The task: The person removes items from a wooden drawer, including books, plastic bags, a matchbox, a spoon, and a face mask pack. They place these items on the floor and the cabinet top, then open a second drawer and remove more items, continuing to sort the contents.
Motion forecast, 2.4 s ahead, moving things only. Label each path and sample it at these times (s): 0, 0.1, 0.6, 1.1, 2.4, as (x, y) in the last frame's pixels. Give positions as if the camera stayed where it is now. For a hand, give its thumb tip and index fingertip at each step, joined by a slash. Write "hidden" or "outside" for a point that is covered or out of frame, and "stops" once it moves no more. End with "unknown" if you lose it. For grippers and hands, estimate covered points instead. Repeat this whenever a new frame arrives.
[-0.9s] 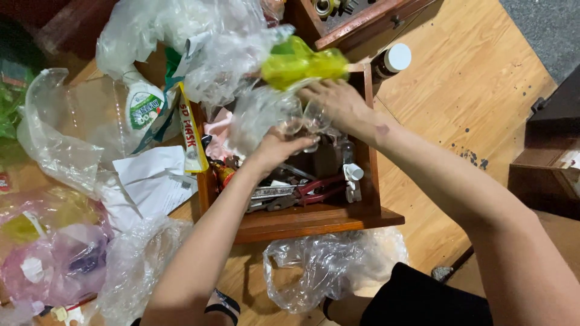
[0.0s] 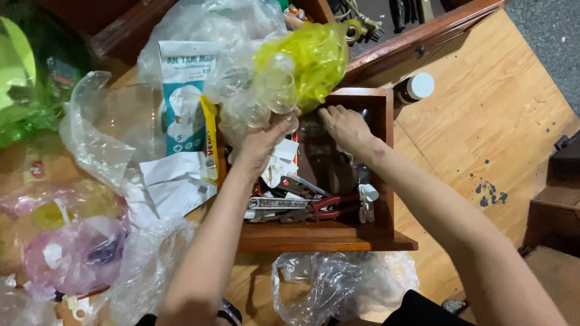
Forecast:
pair of small clear glasses: (270, 98) (268, 102) (281, 136) (292, 151) (314, 134)
small clear glass: hidden hidden (316, 136) (314, 164) (336, 156)
small clear glass: (362, 172) (362, 172) hidden hidden (429, 119)
left hand: (298, 119)/(291, 112) (296, 122)/(293, 126) (294, 148)/(297, 131) (312, 166)/(307, 147) (337, 182)/(334, 155)
right hand: (334, 128)/(326, 113) (338, 136)/(328, 116) (314, 160)/(312, 127) (330, 147)/(331, 124) (436, 144)/(436, 120)

